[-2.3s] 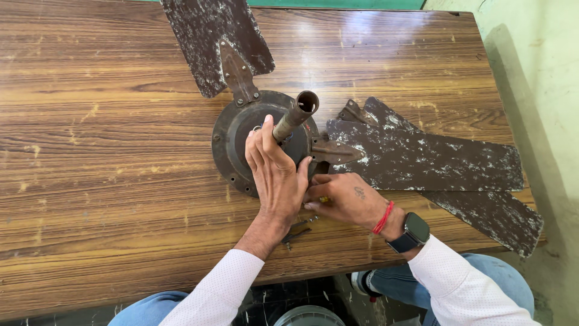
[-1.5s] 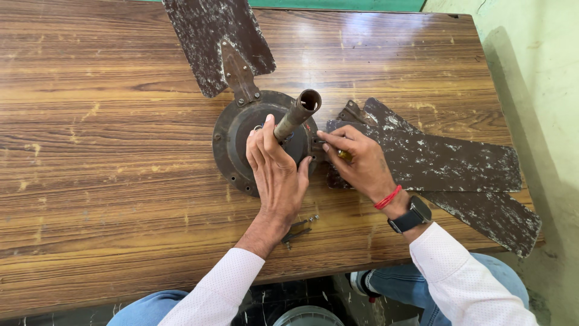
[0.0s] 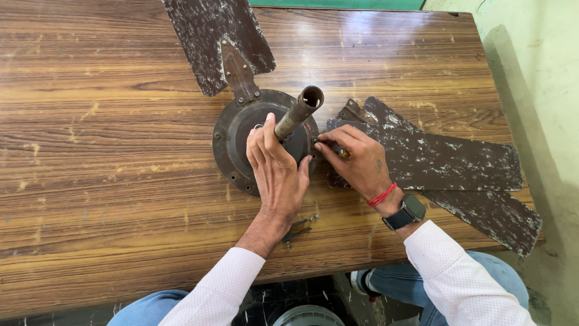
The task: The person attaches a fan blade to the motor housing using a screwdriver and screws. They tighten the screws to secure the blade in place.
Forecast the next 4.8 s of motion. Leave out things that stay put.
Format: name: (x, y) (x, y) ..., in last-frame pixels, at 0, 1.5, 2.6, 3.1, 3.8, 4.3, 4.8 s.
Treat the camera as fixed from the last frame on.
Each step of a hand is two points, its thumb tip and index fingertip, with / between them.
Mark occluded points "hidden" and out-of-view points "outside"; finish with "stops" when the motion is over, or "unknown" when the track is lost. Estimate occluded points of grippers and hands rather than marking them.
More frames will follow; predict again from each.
yellow screwdriver: (343, 152) (359, 142) (342, 130) (341, 131) (333, 131) stops
right hand: (319, 146)/(321, 136) (360, 126)/(349, 102) (341, 131)/(353, 111) (339, 133)/(350, 114) (340, 135)/(342, 116) (340, 137)/(345, 124) (341, 135)/(349, 129)

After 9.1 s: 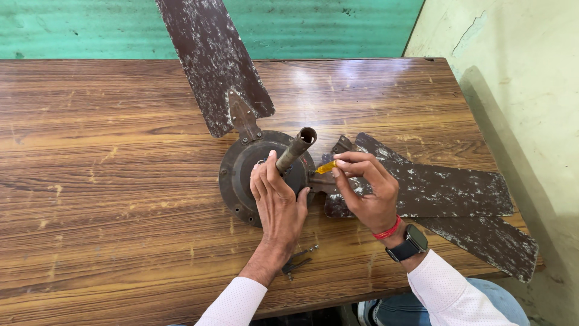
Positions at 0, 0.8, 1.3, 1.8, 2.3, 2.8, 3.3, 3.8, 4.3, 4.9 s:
yellow screwdriver: (326, 168) (327, 168) (326, 168) (326, 167) (326, 168) (325, 168) (341, 167) (338, 203) (325, 217) (310, 235)
left hand: (305, 189)/(272, 153) (305, 189)/(272, 153) (305, 188)/(272, 153) (305, 189)/(272, 153) (306, 189)/(273, 152) (305, 189)/(274, 152) (307, 188)/(275, 151) (307, 187)/(272, 143) (307, 180)/(258, 133) (308, 167)/(247, 132)
right hand: (335, 171)/(339, 167) (336, 170)/(340, 166) (334, 171)/(340, 166) (334, 172)/(339, 163) (335, 171)/(338, 166) (333, 171)/(338, 167) (349, 159)/(355, 149) (328, 181)/(326, 168) (313, 240)/(315, 230) (309, 237)/(315, 229)

